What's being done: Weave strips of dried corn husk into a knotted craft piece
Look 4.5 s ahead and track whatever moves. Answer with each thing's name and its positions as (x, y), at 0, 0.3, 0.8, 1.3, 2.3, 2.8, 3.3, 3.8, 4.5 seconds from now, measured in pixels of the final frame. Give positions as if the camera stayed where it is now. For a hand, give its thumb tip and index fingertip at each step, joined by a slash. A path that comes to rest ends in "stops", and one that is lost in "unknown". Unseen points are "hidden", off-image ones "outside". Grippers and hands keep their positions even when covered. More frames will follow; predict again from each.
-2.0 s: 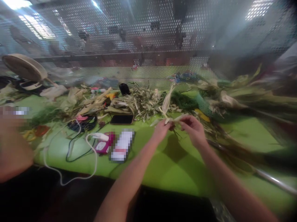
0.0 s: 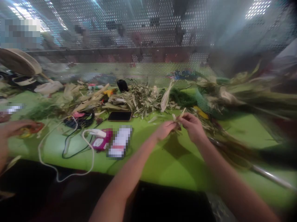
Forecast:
knotted corn husk strips: (177, 121) (175, 121) (173, 123) (173, 123) (173, 125) (170, 122) (167, 120) (168, 119) (171, 121)
left hand: (177, 124)/(181, 126) (176, 124)/(179, 126) (175, 126)/(174, 122) (175, 127)/(175, 123) (173, 129)/(175, 126) (176, 126)/(173, 122) (168, 115)/(164, 116) (170, 116)/(165, 117) (172, 118)/(170, 120)
right hand: (179, 118)/(180, 119) (178, 120)/(177, 119) (175, 123)/(174, 123) (176, 124)/(174, 125) (175, 126)/(171, 126) (176, 123)/(171, 122) (169, 127)/(168, 126) (170, 126)/(169, 127) (172, 122)/(173, 122)

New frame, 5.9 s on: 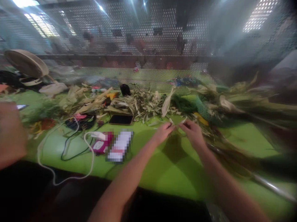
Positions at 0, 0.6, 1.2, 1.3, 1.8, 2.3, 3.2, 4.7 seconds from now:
left hand: (176, 126)/(176, 128) (181, 134)/(183, 137) (179, 127)/(183, 129) (178, 127)/(182, 130) (174, 123)/(175, 126) (174, 122)/(173, 125) (179, 129)/(183, 127) (176, 126)/(175, 128)
right hand: (179, 124)/(180, 126) (179, 126)/(180, 126) (180, 124)/(182, 127) (180, 123)/(183, 127) (177, 125)/(180, 130) (178, 128)/(181, 133) (181, 124)/(182, 125) (180, 125)/(182, 128)

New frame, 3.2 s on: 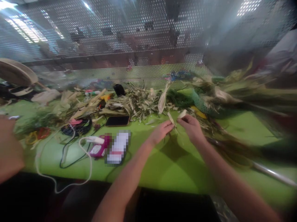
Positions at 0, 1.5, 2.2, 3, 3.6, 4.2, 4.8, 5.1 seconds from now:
left hand: (175, 125)/(180, 123) (173, 122)/(172, 125) (171, 121)/(169, 123) (173, 124)/(171, 122) (175, 125)/(174, 124) (177, 128)/(178, 127) (177, 131)/(177, 130) (180, 134)/(177, 134)
right hand: (177, 120)/(179, 121) (177, 122)/(179, 124) (172, 125)/(170, 124) (173, 125)/(174, 125) (176, 120)/(178, 124) (175, 121)/(179, 124) (175, 122)/(176, 123) (175, 122)/(176, 124)

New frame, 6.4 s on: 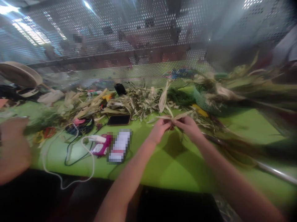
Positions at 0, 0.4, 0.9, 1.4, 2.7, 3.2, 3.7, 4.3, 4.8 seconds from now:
left hand: (174, 122)/(173, 119) (173, 124)/(172, 121) (172, 119)/(170, 122) (172, 119)/(172, 119) (170, 118)/(168, 120) (169, 117)/(168, 119) (171, 119)/(169, 120) (174, 121)/(175, 122) (170, 120)/(169, 121)

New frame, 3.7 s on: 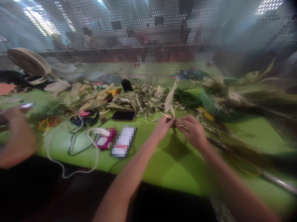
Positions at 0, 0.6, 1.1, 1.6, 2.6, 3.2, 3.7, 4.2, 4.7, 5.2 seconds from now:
left hand: (177, 120)/(175, 120) (181, 122)/(181, 123) (176, 121)/(175, 121) (180, 124)/(180, 125) (178, 121)/(178, 124) (176, 126)/(177, 129) (179, 121)/(176, 129) (180, 124)/(180, 129) (176, 124)/(177, 130) (174, 125)/(176, 123)
right hand: (178, 126)/(176, 125) (181, 122)/(182, 122) (182, 122)/(180, 118) (180, 122)/(181, 122) (181, 120)/(182, 118) (180, 124)/(176, 122) (180, 124)/(181, 124) (182, 120)/(182, 119) (178, 124)/(179, 124) (180, 124)/(178, 123)

